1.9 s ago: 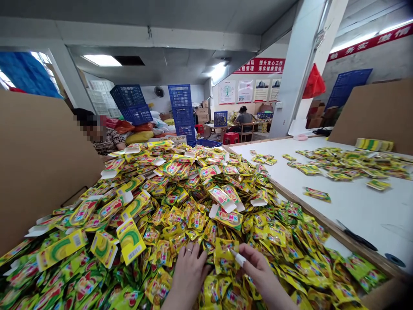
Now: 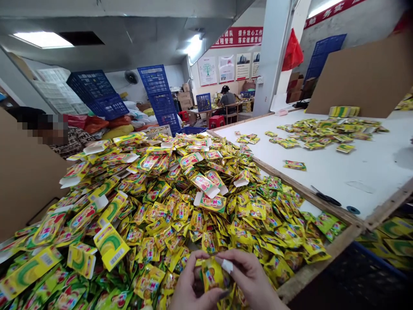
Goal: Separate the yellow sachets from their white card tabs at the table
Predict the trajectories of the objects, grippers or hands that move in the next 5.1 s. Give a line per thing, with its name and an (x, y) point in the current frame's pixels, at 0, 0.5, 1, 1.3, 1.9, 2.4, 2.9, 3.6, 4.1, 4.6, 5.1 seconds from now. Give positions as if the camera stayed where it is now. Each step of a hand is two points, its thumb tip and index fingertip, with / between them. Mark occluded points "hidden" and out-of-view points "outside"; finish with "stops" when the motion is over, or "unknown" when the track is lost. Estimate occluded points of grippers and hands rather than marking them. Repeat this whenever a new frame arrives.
yellow sachet bunch: (213, 273) (216, 252) (212, 262) (219, 250) (236, 216) (210, 251) (206, 258) (209, 260) hidden hidden hidden
small yellow carton with white flap: (211, 202) (211, 202) (211, 202) (211, 202) (211, 202) (190, 230) (185, 234) (186, 279) outside outside (278, 169)
left hand: (221, 284)/(209, 260) (205, 260)/(215, 263) (202, 258)/(211, 254) (210, 250)/(211, 238) (207, 209)/(205, 202) (190, 254)/(191, 249) (186, 244)/(186, 253) (195, 290)/(193, 271) outside/(216, 298) outside/(225, 298) (181, 273)/(197, 256)
right hand: (223, 265)/(216, 261) (232, 246)/(228, 243) (223, 258)/(220, 256) (221, 258)/(218, 241) (242, 215)/(239, 215) (216, 245)/(215, 240) (210, 256)/(208, 254) (216, 262)/(207, 250) outside unknown

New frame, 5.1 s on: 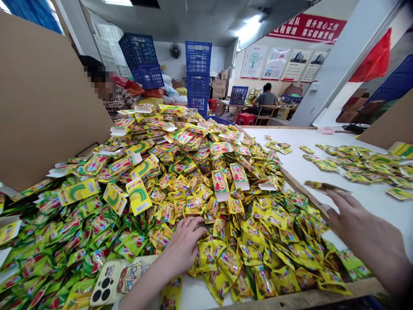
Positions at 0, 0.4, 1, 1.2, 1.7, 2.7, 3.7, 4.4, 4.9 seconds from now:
green and yellow sachet bunch: hidden hidden (209, 247) (212, 240) (214, 243) (262, 238) hidden hidden hidden
small yellow carton with white flap: (221, 184) (221, 184) (221, 184) (221, 184) (221, 184) (221, 189) (226, 268) (322, 186) (325, 201)
left hand: (195, 241)/(211, 233) (180, 242)/(194, 232) (192, 228)/(197, 226) (204, 247)/(210, 238) (203, 239)/(210, 233) (218, 183)/(233, 185) (230, 294)/(233, 258) (213, 220)/(230, 207) (183, 247)/(200, 232)
right hand: (317, 206)/(312, 196) (211, 227)/(208, 231) (225, 245)/(221, 248) (220, 239)/(216, 241) (227, 248)/(223, 246) (266, 246)/(258, 244) (250, 275)/(234, 274) (329, 198)/(323, 197) (266, 259)/(263, 253)

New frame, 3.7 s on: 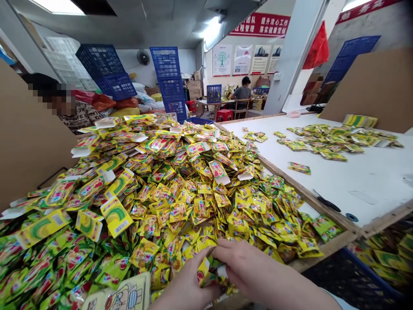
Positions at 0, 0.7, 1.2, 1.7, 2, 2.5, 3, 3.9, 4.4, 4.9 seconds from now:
small yellow carton with white flap: (208, 267) (285, 167) (289, 181) stops
small yellow carton with white flap: hidden hidden (189, 236) (183, 235) (183, 235) (183, 235) (183, 235) (172, 226) (199, 272) (213, 296)
yellow sachet bunch: hidden hidden hidden hidden (264, 249) (228, 269) (227, 258) (232, 242) (207, 254) hidden
left hand: (217, 290)/(219, 254) (199, 222)/(212, 205) (171, 257)/(186, 237) (245, 269)/(238, 253) (249, 268)/(242, 256) (218, 263)/(220, 274) (201, 247)/(207, 246) (184, 230)/(175, 213) (218, 303)/(218, 266) outside/(233, 271)
right hand: (230, 267)/(216, 270) (293, 177)/(290, 176) (249, 246)/(247, 241) (265, 274)/(259, 261) (272, 265)/(266, 251) (253, 274)/(241, 278) (227, 257)/(225, 252) (235, 244)/(235, 236) (222, 262)/(204, 267) (234, 292)/(219, 305)

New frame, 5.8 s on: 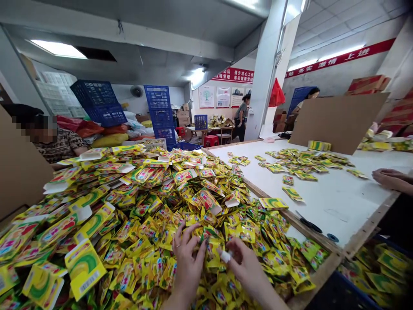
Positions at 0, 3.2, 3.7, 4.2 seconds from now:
small yellow carton with white flap: hidden hidden (276, 190) (276, 177)

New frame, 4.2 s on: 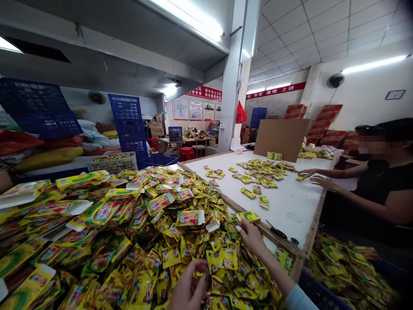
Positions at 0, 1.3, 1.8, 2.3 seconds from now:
small yellow carton with white flap: (190, 218) (190, 218) (192, 215) (178, 304)
yellow sachet bunch: hidden (219, 265) (237, 268) (182, 278)
right hand: (237, 227)/(239, 232) (226, 278)/(222, 273) (245, 278)/(233, 265) (189, 284)/(184, 279)

